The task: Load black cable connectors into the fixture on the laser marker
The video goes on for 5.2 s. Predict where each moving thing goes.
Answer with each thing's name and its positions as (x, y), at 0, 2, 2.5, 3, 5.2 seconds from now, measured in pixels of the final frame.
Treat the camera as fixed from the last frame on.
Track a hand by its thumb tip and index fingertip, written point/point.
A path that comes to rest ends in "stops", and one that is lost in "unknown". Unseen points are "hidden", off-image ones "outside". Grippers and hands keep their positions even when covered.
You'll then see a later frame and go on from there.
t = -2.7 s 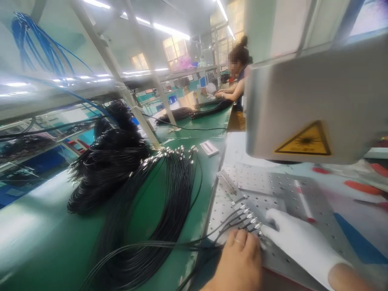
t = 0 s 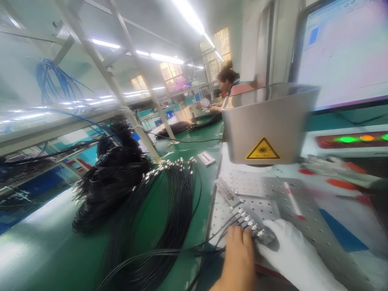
bunch of black cables with metal connectors: (209, 247) (195, 254) (192, 256) (184, 257) (193, 259)
slotted metal connector fixture: (253, 223) (245, 228) (245, 228) (240, 221) (243, 220)
left hand: (244, 252)/(247, 231) (161, 251)/(164, 251) (149, 247)/(152, 254) (146, 244)/(140, 258) (183, 277)/(187, 276)

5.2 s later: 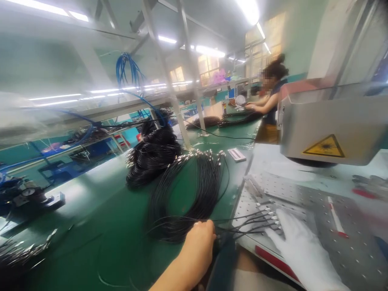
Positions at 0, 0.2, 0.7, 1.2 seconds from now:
left hand: (208, 235)/(210, 237) (211, 229)/(214, 236) (219, 223)/(221, 228) (265, 224)/(262, 221)
right hand: (269, 225)/(276, 208) (268, 225)/(277, 210) (271, 228)/(275, 211) (277, 227)/(275, 209)

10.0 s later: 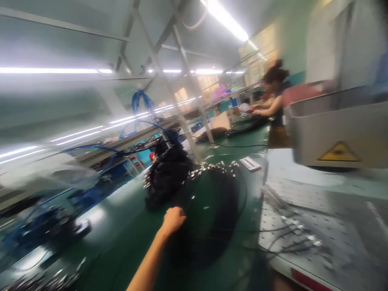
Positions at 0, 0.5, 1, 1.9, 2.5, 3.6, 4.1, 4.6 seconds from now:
bunch of black cables with metal connectors: (242, 241) (250, 236) (261, 234) (258, 239) (257, 237) (254, 230) (249, 237) (251, 232)
slotted metal connector fixture: (298, 226) (298, 226) (310, 234) (310, 234) (310, 242) (301, 235) (304, 235) hidden
left hand: (180, 217)/(181, 217) (275, 245)/(275, 253) (279, 250)/(287, 259) (321, 269)/(317, 243) (322, 260)/(318, 244) (300, 234)/(298, 229) (298, 242)/(300, 230) (306, 245)/(301, 239)

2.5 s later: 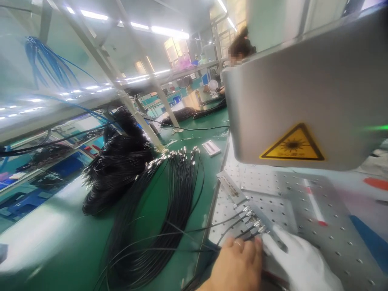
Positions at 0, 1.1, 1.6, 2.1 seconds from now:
bunch of black cables with metal connectors: (203, 242) (200, 236) (199, 237) (202, 231)
left hand: (260, 255)/(259, 238) (244, 229)/(243, 225) (244, 232)/(247, 219) (250, 236)/(247, 228)
right hand: (277, 243)/(271, 227) (281, 240)/(269, 225) (268, 242)/(272, 220) unknown

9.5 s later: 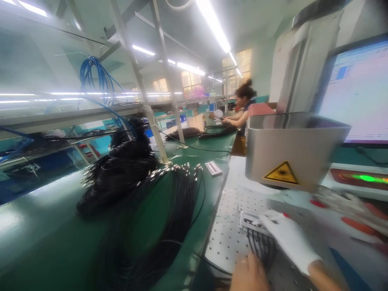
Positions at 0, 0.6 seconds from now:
bunch of black cables with metal connectors: (242, 267) (252, 258)
right hand: (265, 218)/(260, 220) (318, 236)/(297, 222)

